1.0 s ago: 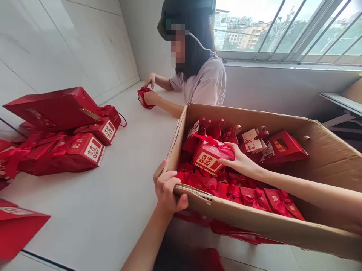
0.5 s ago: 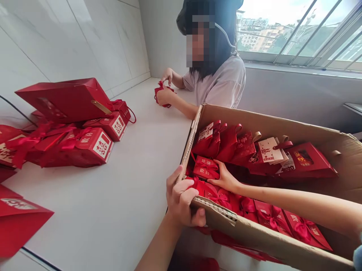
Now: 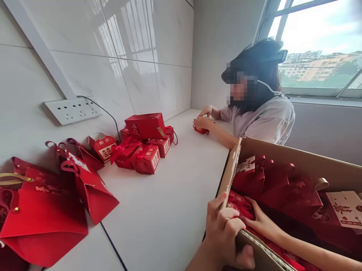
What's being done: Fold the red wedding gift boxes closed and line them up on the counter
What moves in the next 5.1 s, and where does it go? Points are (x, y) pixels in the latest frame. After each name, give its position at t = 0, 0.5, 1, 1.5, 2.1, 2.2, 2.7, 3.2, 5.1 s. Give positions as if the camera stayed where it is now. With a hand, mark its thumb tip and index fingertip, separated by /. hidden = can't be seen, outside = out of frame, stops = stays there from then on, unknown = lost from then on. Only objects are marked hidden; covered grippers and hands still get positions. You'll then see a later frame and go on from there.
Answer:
red square gift box with ribbon bow: (239, 205) (241, 200) (238, 202) (237, 201) (236, 203) (235, 201) (246, 199) (244, 200) hidden
left hand: (250, 248)/(245, 227) (249, 243)/(244, 224) (249, 243)/(244, 224) (250, 243)/(244, 223) (250, 243)/(244, 223) (250, 244)/(244, 224) (250, 244)/(244, 224) (250, 245)/(244, 225) (254, 241)/(243, 225)
right hand: (241, 214)/(243, 197) (246, 216)/(244, 193) (236, 198)/(232, 192) (240, 198)/(237, 201) (240, 216)/(229, 193) (240, 216)/(232, 188) (250, 191)/(242, 189) (247, 194)/(241, 187) (247, 200)/(256, 202)

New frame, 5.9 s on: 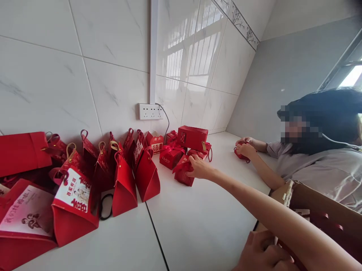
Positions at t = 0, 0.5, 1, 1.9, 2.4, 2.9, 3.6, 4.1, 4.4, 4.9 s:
red square gift box with ribbon bow: (185, 172) (195, 196) (197, 197) (153, 269) outside outside outside outside outside outside
left hand: outside/(290, 270) outside/(301, 257) outside outside/(126, 241) (138, 232)/(129, 247) outside (155, 225)/(142, 239) (148, 246)/(136, 264) (145, 266)/outside (153, 269)/outside
right hand: (187, 173)/(188, 163) (199, 204)/(201, 185) (197, 208)/(200, 185) (235, 182)/(250, 164) (209, 255)/(197, 244) outside (195, 247)/outside (180, 250)/(192, 269) outside outside

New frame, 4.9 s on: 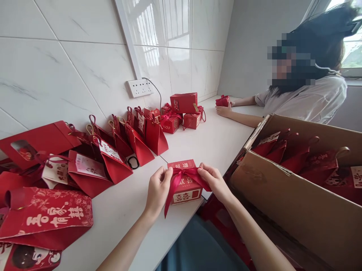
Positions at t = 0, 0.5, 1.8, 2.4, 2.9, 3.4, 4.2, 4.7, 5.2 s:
red square gift box with ribbon bow: (184, 181) (186, 180) (208, 167) (288, 146) (242, 158) (243, 162) (244, 169) (240, 168) outside
left hand: (172, 168)/(163, 182) (171, 170)/(167, 183) (171, 166)/(170, 176) (234, 179)/(236, 177) (333, 262)/outside (279, 197)/(297, 170) (232, 144)/(229, 152) (242, 150)/(222, 153) (235, 151)/(231, 158)
right hand: (196, 167)/(203, 177) (199, 166)/(202, 174) (217, 182)/(231, 153) (295, 148)/(262, 149) (267, 155)/(237, 156) unknown

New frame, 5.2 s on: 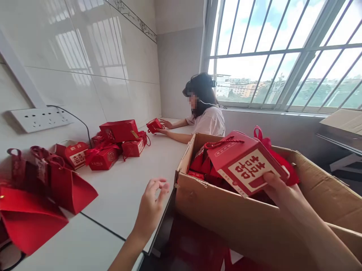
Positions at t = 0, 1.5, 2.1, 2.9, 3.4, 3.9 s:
red square gift box with ribbon bow: (246, 163) (216, 180) (214, 185) hidden hidden hidden
left hand: (166, 184)/(167, 189) (187, 184)/(188, 173) stops
right hand: (259, 171)/(252, 156) (220, 188)/(219, 173) (214, 184)/(212, 181) unknown

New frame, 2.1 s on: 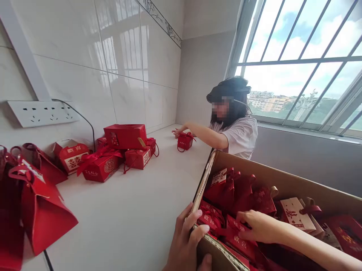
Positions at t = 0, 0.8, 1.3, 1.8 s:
left hand: (208, 250)/(208, 228) (208, 250)/(208, 227) (208, 246)/(209, 226) (204, 243)/(209, 226)

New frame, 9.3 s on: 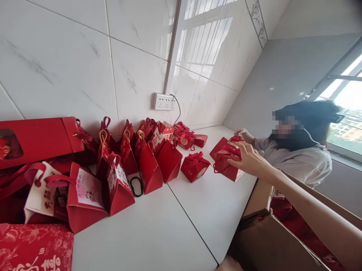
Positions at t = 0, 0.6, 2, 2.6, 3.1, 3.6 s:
red square gift box with bow and cord handle: (229, 163) (195, 205) (195, 205) (197, 197) outside outside
red hexagonal gift box with ribbon bow: (195, 167) (195, 167) (222, 185) (223, 191) (223, 204) (244, 230)
right hand: (227, 159)/(233, 144) (203, 193)/(211, 174) (217, 194)/(231, 184) (216, 200)/(229, 189) (222, 216)/(235, 196) outside

